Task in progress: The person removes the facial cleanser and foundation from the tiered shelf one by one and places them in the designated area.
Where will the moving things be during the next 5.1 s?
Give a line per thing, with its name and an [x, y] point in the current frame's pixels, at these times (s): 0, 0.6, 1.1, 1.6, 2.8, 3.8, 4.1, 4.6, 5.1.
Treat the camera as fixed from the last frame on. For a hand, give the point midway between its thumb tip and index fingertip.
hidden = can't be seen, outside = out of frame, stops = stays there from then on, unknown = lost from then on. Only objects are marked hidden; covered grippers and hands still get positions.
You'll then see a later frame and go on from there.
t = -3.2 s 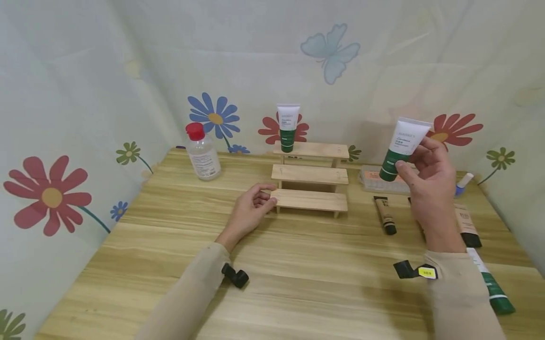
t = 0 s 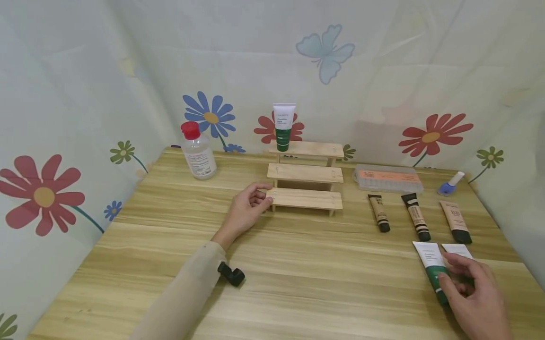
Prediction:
white and green facial cleanser tube: [284, 127] [284, 127] [284, 127] [284, 127] [284, 127] [284, 128] [285, 128] [299, 141] [314, 150]
right hand: [433, 261] [441, 259] [438, 242] [398, 191] [300, 128] [279, 126] [280, 128] [293, 141] [310, 150]

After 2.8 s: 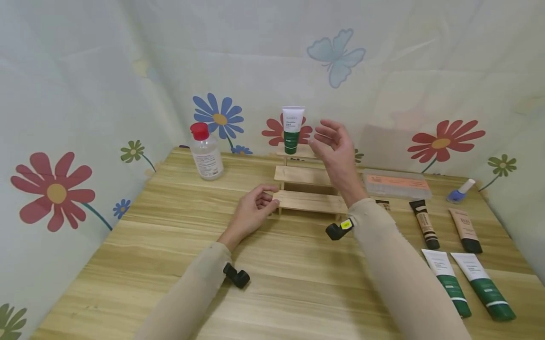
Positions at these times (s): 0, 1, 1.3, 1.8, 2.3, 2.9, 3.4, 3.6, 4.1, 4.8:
white and green facial cleanser tube: [292, 129] [293, 130] [293, 131] [307, 144] [323, 153] [380, 147] [434, 153] [444, 162] [438, 190] [411, 246]
right hand: [309, 131] [287, 129] [288, 130] [302, 144] [319, 153] [373, 147] [424, 154] [434, 161] [429, 188] [404, 238]

